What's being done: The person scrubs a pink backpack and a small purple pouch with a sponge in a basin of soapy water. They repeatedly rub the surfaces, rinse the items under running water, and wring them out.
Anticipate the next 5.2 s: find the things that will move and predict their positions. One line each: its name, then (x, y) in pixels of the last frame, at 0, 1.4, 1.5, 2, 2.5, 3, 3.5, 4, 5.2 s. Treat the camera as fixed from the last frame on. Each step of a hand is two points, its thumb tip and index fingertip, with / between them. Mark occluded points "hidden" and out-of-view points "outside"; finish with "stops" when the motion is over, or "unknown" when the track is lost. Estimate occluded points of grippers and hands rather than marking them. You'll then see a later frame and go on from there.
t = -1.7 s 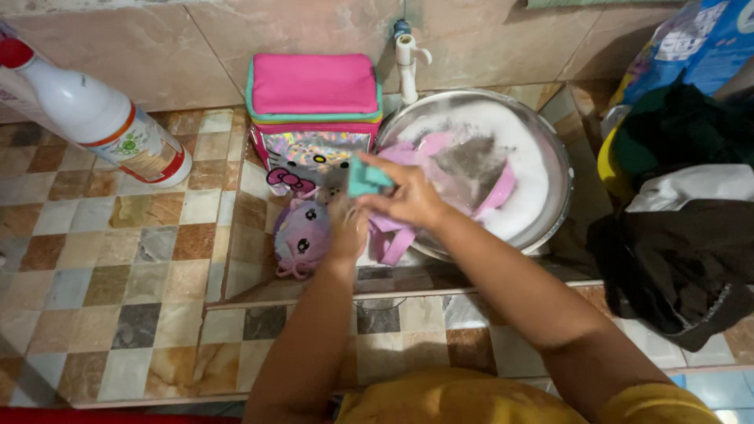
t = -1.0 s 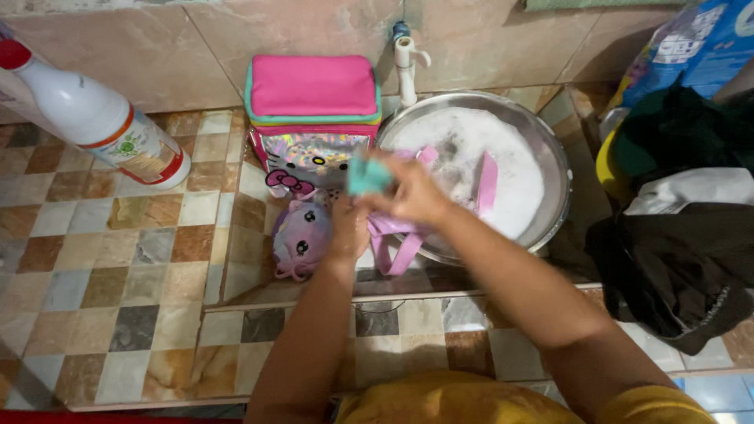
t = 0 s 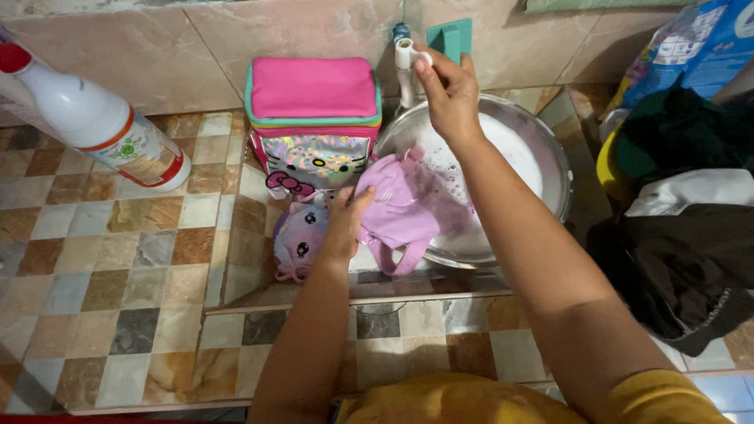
pink backpack: (404, 206) (397, 217) (398, 205) (412, 196) (440, 188) (446, 186) (450, 130) (429, 191) (448, 177)
teal scrubbing sponge: (450, 42) (386, 187) (407, 191) (510, 160) (535, 122) (497, 111) (492, 19) (489, 116) (505, 122)
white faucet handle: (419, 57) (433, 45) stops
left hand: (370, 188)/(371, 190) (355, 187)/(361, 184) (352, 185)/(356, 182) (375, 167)/(372, 151) (423, 177)/(422, 172) (418, 159)/(404, 145) (410, 111)/(395, 65) (377, 161)/(390, 176) (408, 176)/(426, 168)
right hand: (419, 69)/(418, 55) (386, 204)/(386, 168) (393, 213)/(395, 180) (487, 212)/(470, 176) (493, 156)/(505, 139) (470, 151)/(466, 137) (492, 104)/(486, 79) (455, 142)/(501, 73) (486, 139)/(524, 84)

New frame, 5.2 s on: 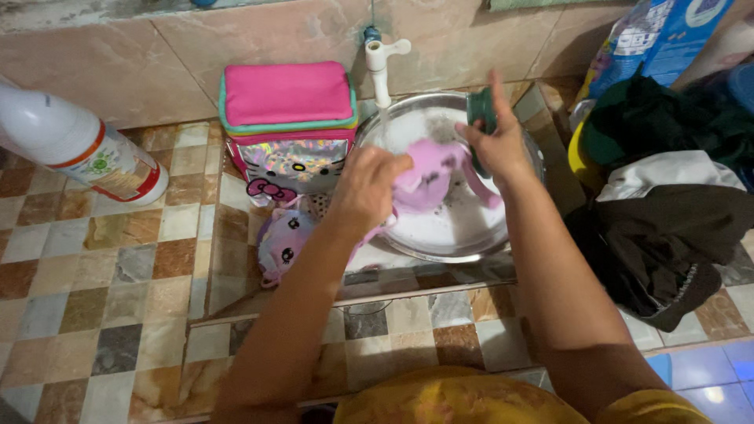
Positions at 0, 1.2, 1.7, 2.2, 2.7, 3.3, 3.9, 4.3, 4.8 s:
pink backpack: (426, 174) (382, 216) (380, 202) (381, 224) (383, 223) (384, 221) (383, 228) (389, 221) (380, 208)
teal scrubbing sponge: (481, 118) (385, 186) (414, 156) (361, 156) (356, 179) (383, 148) (346, 170) (445, 147) (430, 132)
left hand: (387, 175)/(404, 167) (350, 196)/(347, 193) (348, 205)/(348, 195) (345, 172)/(346, 162) (334, 175)/(344, 168) (332, 174)/(354, 172) (330, 183)/(346, 177) (356, 183)/(339, 161) (338, 190)/(348, 193)
right hand: (464, 135)/(497, 79) (369, 202)/(367, 159) (402, 180)/(415, 151) (362, 180)/(362, 144) (357, 202)/(349, 154) (361, 173)/(366, 133) (347, 181)/(343, 136) (411, 174)/(416, 157) (416, 156)/(419, 133)

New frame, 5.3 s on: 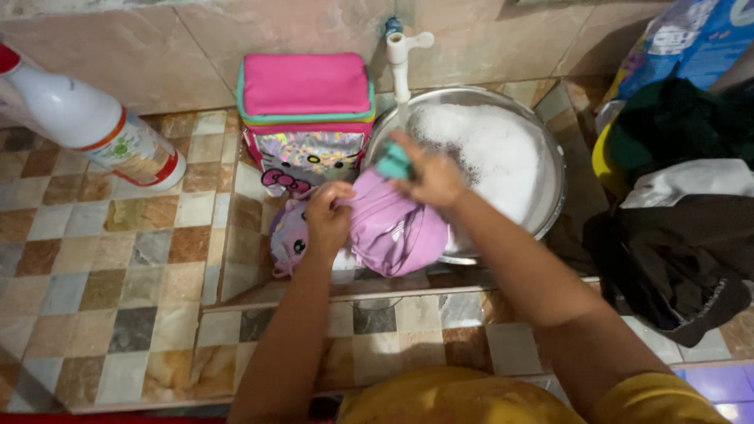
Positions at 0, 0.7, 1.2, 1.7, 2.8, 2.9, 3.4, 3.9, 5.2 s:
pink backpack: (395, 224) (400, 220) (392, 195) (365, 156) (390, 216) (405, 205) (390, 220) (381, 218) (375, 213)
teal scrubbing sponge: (396, 163) (466, 154) (455, 135) (441, 113) (374, 155) (351, 187) (411, 133) (411, 148) (410, 165)
left hand: (343, 201)/(346, 193) (394, 175)/(380, 146) (360, 116)/(362, 119) (300, 70)/(316, 75) (343, 185)/(352, 181) (350, 189)/(359, 186) (369, 184)/(352, 169) (377, 201)/(374, 203) (348, 217)/(326, 203)
right hand: (384, 184)/(385, 131) (426, 171)/(434, 146) (440, 200)/(444, 201) (440, 144)/(437, 151) (377, 177)/(382, 130) (357, 204)/(352, 160) (386, 166)/(382, 147) (371, 171)/(376, 166) (383, 194)/(394, 193)

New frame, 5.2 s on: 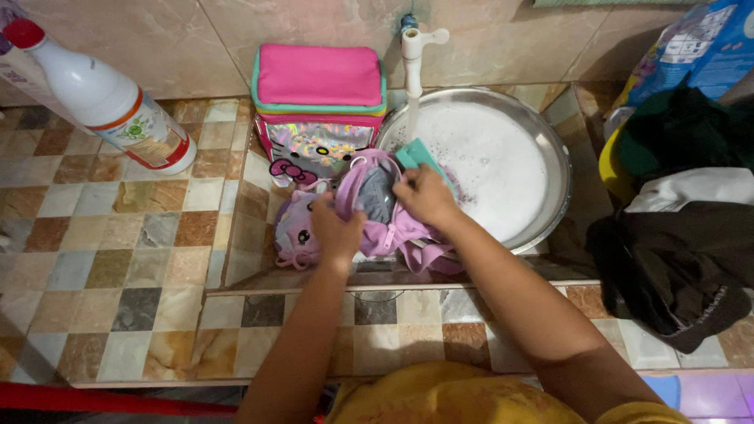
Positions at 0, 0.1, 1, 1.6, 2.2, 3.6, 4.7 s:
pink backpack: (383, 206) (382, 205) (390, 209) (387, 210) (405, 201) (409, 199) (417, 210)
teal scrubbing sponge: (421, 160) (422, 151) (384, 163) (411, 165) (475, 154) (480, 154) (496, 124)
left hand: (356, 209)/(335, 194) (367, 222)/(353, 212) (353, 185)/(354, 184) (341, 191)/(336, 187) (434, 200)/(426, 202) (434, 202)/(429, 196) (457, 220)/(443, 219)
right hand: (392, 187)/(403, 187) (399, 177)/(405, 180) (383, 188)/(395, 142) (403, 184)/(409, 166) (447, 195)/(458, 197) (454, 195)/(461, 187) (464, 162)/(471, 156)

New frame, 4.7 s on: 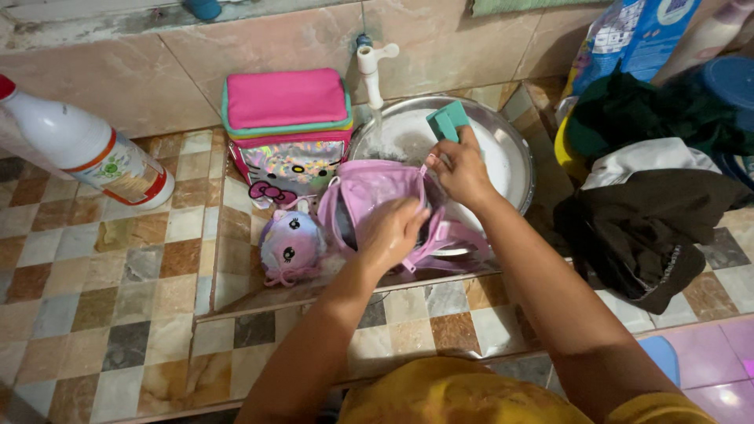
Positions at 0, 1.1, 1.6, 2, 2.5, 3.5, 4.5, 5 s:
pink backpack: (386, 210) (385, 212) (383, 203) (358, 161) (382, 193) (378, 188) (410, 170) (405, 158)
teal scrubbing sponge: (449, 122) (408, 130) (410, 144) (434, 85) (457, 131) hidden hidden hidden
left hand: (424, 214)/(412, 215) (355, 202)/(357, 185) (349, 160)/(346, 158) (297, 124)/(292, 119) (409, 141)/(401, 134) (353, 142)/(352, 124) (403, 202)/(404, 182) (377, 123)/(382, 128)
right hand: (425, 160)/(430, 155) (399, 143)/(423, 97) (402, 175)/(406, 166) (421, 116)/(419, 106) (442, 146)/(465, 88) (393, 170)/(405, 99) (430, 203)/(436, 184) (405, 124)/(414, 134)

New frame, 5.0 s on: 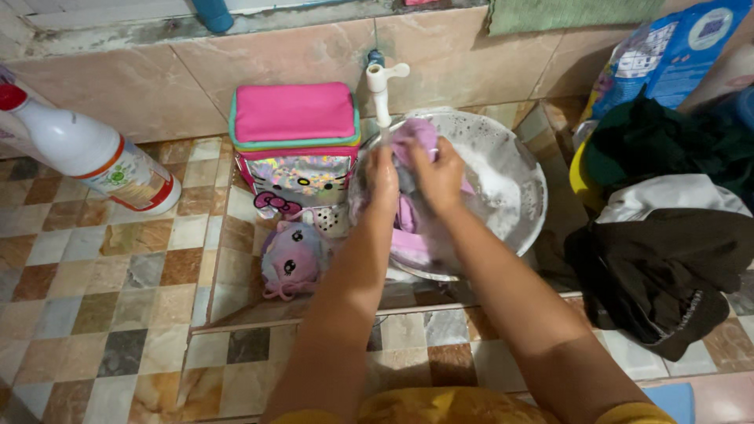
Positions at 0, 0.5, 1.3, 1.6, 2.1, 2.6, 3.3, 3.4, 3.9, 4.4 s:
pink backpack: (412, 183) (430, 209) (423, 168) (410, 150) (409, 168) (435, 202) (377, 210) (361, 218) (286, 217) (161, 256)
left hand: (385, 145)/(391, 150) (429, 205)/(418, 182) (432, 144)/(417, 128) (389, 152)/(371, 159) (405, 161)/(394, 159) (406, 172)/(421, 173) (342, 186)/(362, 178) (329, 193)/(353, 186) (245, 193)/(262, 183) (89, 228)/(61, 224)
right hand: (413, 150)/(422, 160) (432, 185)/(436, 155) (410, 186)/(449, 136) (437, 144)/(438, 137) (447, 173)/(448, 152) (437, 176)/(434, 165) (392, 194)/(390, 175) (369, 201)/(365, 184) (316, 217)/(317, 197) (326, 272)/(321, 213)

